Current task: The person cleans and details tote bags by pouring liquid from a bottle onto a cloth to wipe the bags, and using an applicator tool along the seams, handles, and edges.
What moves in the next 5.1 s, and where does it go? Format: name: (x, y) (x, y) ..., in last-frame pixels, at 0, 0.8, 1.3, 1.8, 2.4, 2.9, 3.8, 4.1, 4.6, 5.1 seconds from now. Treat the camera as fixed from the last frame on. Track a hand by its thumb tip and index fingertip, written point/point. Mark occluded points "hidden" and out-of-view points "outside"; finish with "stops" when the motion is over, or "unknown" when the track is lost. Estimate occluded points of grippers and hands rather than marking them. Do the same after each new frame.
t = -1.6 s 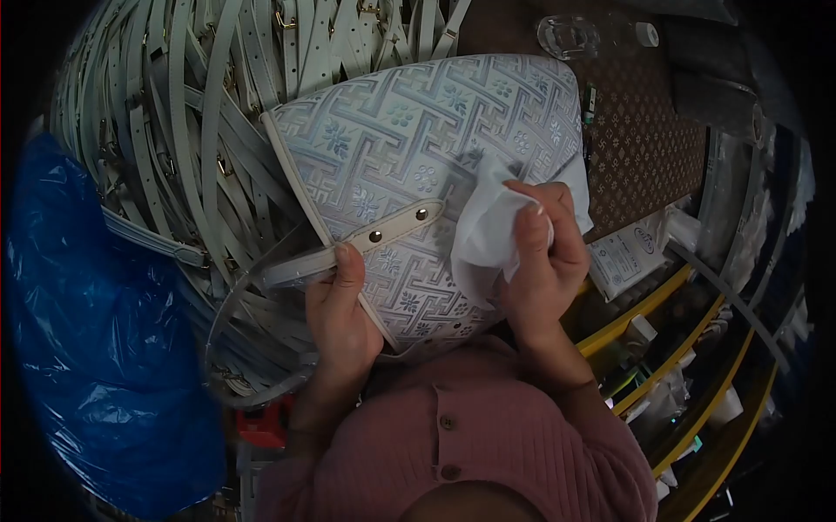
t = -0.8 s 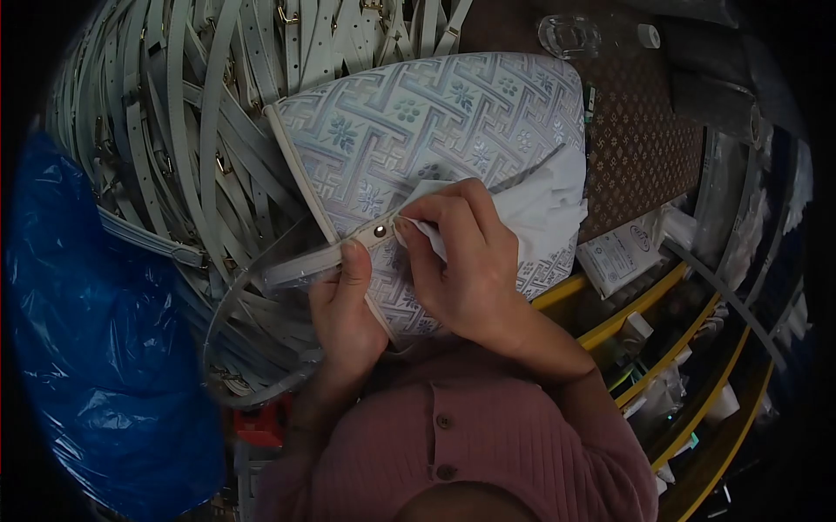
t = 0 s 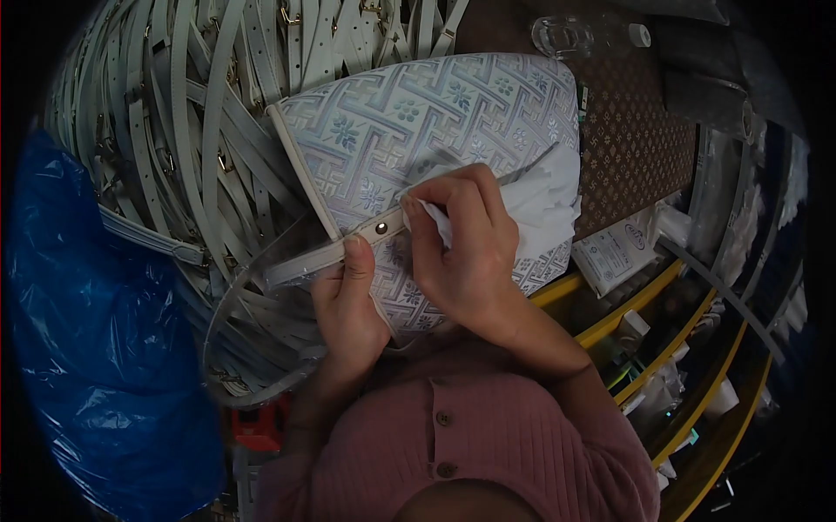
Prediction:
white wiping cloth: (533, 202) (489, 223) (521, 212) (549, 198) (524, 203) (526, 198) (529, 203) (532, 201) (515, 209) (524, 204)
right hand: (417, 209)/(424, 201) (473, 193)/(480, 188) (409, 213)/(419, 206) (434, 186)/(445, 175) (403, 223)/(409, 215) (407, 216)/(416, 204) (417, 208)/(426, 201) (417, 207)/(431, 197) (404, 223)/(411, 209) (411, 205)/(416, 200)

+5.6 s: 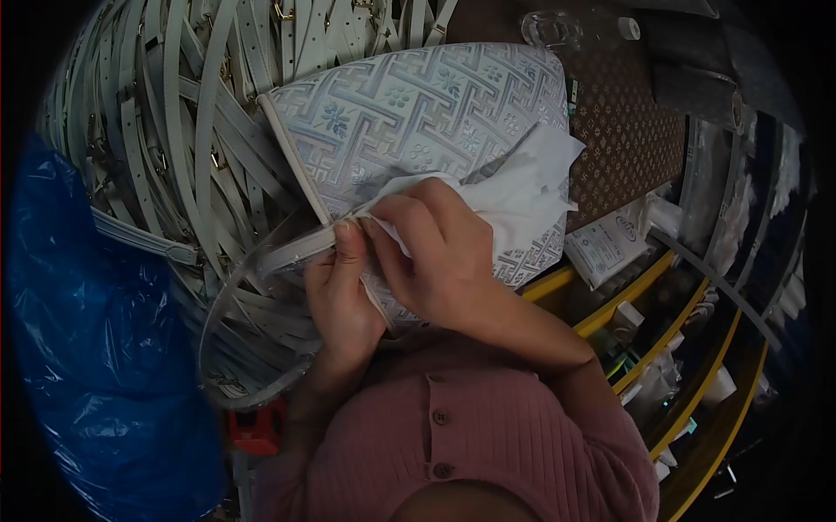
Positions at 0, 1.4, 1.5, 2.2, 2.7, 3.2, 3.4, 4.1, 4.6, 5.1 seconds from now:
white wiping cloth: (516, 193) (517, 193) (514, 196) (514, 200) (514, 205) (459, 195) (463, 186) (464, 183) (499, 193) (498, 195)
left hand: (334, 228)/(366, 205) (334, 220)/(368, 197) (333, 220)/(366, 197) (332, 219)/(362, 193) (329, 219)/(362, 198) (332, 218)/(363, 194) (330, 217)/(361, 192) (329, 217)/(368, 192) (329, 219)/(355, 189) (331, 216)/(362, 189)
right hand: (393, 210)/(406, 204) (403, 209)/(403, 185) (401, 219)/(397, 194) (392, 227)/(405, 187) (492, 221)/(485, 207) (405, 200)/(428, 166) (409, 202)/(426, 168) (413, 196)/(426, 167) (399, 210)/(401, 174) (458, 206)/(461, 171)

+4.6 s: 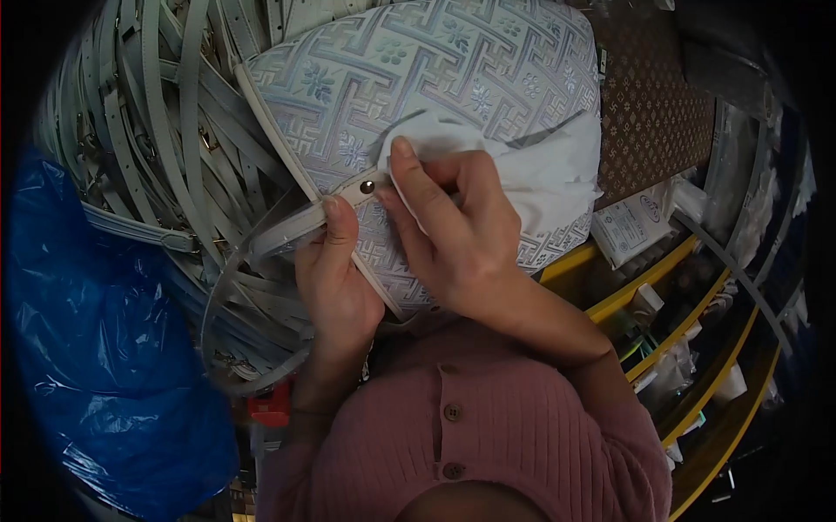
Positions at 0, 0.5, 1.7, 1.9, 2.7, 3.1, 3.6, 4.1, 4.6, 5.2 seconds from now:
patterned silver tote bag: (426, 137) (426, 141) (458, 138) (475, 142) (440, 188) (420, 183) (408, 184) (408, 166) (417, 157) (420, 153)
white wiping cloth: (522, 170) (521, 173) (661, 268) (668, 291) (660, 335) (589, 344) (605, 294) (565, 270) (502, 244) (541, 256)
left hand: (324, 200)/(356, 163) (324, 198)/(363, 163) (277, 300)/(351, 206) (283, 346)/(360, 240) (224, 280)/(287, 194) (244, 259)/(292, 189) (258, 256)/(304, 195) (273, 276)/(308, 206) (282, 287)/(333, 223) (280, 272)/(334, 213)
right hand: (404, 187)/(403, 146) (473, 184)/(476, 144) (715, 304)/(714, 259) (726, 315)/(736, 272) (713, 320)/(703, 302) (482, 400)/(486, 404) (498, 353)/(494, 354) (565, 249)/(565, 232) (416, 239)/(442, 212) (363, 230)/(378, 231)

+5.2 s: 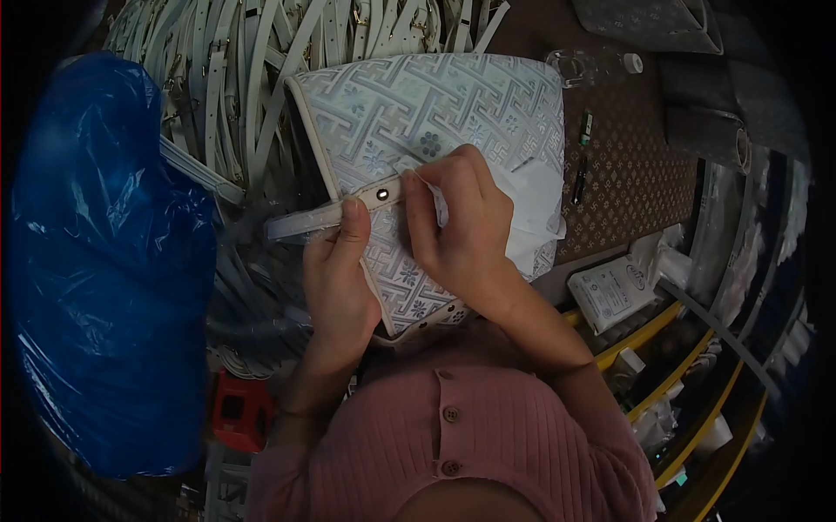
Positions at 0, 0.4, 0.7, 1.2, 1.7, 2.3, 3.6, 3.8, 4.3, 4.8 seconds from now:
patterned silver tote bag: (435, 180) (435, 181) (431, 178) (419, 187) (437, 188) (435, 203) stops
white wiping cloth: (520, 211) (514, 217) (514, 212) (560, 195) (616, 228) (654, 209) (626, 156) (652, 155) (659, 200) (537, 224)
clear plastic bottle with white cap: (590, 67) (590, 67) (590, 67) (590, 67) (590, 67) (593, 71) (623, 90) (586, 62) (577, 62) (577, 62)
left hand: (345, 200)/(383, 182) (350, 199)/(380, 183) (350, 199)/(379, 183) (354, 203)/(381, 186) (418, 253)/(392, 215) (597, 92)/(599, 44) (610, 98)/(640, 73) (585, 81)/(586, 40) (579, 91)/(562, 27) (350, 251)/(358, 234)
right hand: (407, 186)/(420, 182) (414, 189)/(421, 187) (415, 187)/(423, 185) (586, 141)/(581, 145) (655, 183)/(652, 191) (671, 178)/(662, 167) (635, 112)/(625, 106) (659, 127)/(653, 117) (678, 170)/(674, 165) (547, 195)/(532, 183)

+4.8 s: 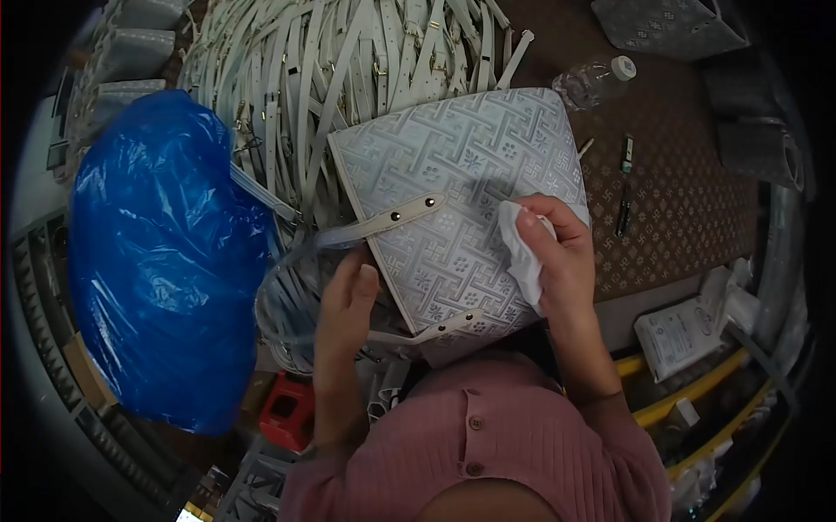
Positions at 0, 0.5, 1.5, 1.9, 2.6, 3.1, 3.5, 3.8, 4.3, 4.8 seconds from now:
patterned silver tote bag: (460, 219) (467, 202) (464, 199) (465, 197) (471, 213) (476, 208) (474, 219) (478, 215) (480, 203) (480, 199)
white wiping cloth: (525, 248) (546, 249) (529, 237) (520, 243) (657, 259) (675, 215) stops
white pen-shaped applicator tool: (584, 149) (584, 149) (584, 149) (584, 149) (584, 149) (584, 149) (597, 162) (605, 170) (458, 221) (444, 209)
left hand: (361, 262)/(375, 251) (373, 218)/(404, 214) (352, 226)/(396, 214) (351, 225)/(396, 213) (355, 219)/(392, 202) (377, 217)/(394, 202) (388, 243)/(392, 219) (394, 239)/(396, 216) (403, 235)/(408, 218) (402, 235)/(407, 219)
right hand: (524, 217)/(512, 207) (431, 209)/(429, 196) (423, 214)/(415, 204) (406, 220)/(400, 213) (706, 224)/(708, 228) (638, 191)/(644, 191) (588, 163)/(583, 150) (619, 176)/(621, 166) (463, 234)/(468, 218) (428, 223)/(438, 212)

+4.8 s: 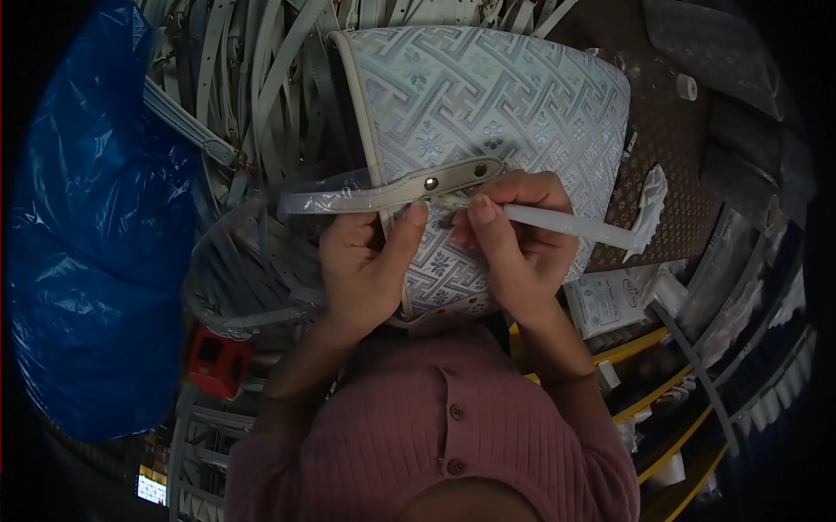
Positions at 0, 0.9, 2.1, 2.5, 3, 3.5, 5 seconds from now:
patterned silver tote bag: (483, 157) (485, 157) (489, 170) (499, 176) (501, 197) (667, 320) (717, 254)
white pen-shaped applicator tool: (538, 218) (548, 204) (576, 242) (622, 243) (622, 240) (695, 304) hidden
left hand: (417, 212)/(423, 186) (416, 212)/(424, 189) (403, 229)/(402, 178) (358, 250)/(357, 203) (433, 335)/(432, 306) (542, 460)/(551, 422) (463, 402)/(463, 369)
right hand: (473, 210)/(491, 197) (491, 180)/(495, 174) (565, 201)/(575, 187) (633, 209)/(641, 197) (620, 217)/(605, 199) (704, 288)/(698, 258) (712, 272)/(710, 231)

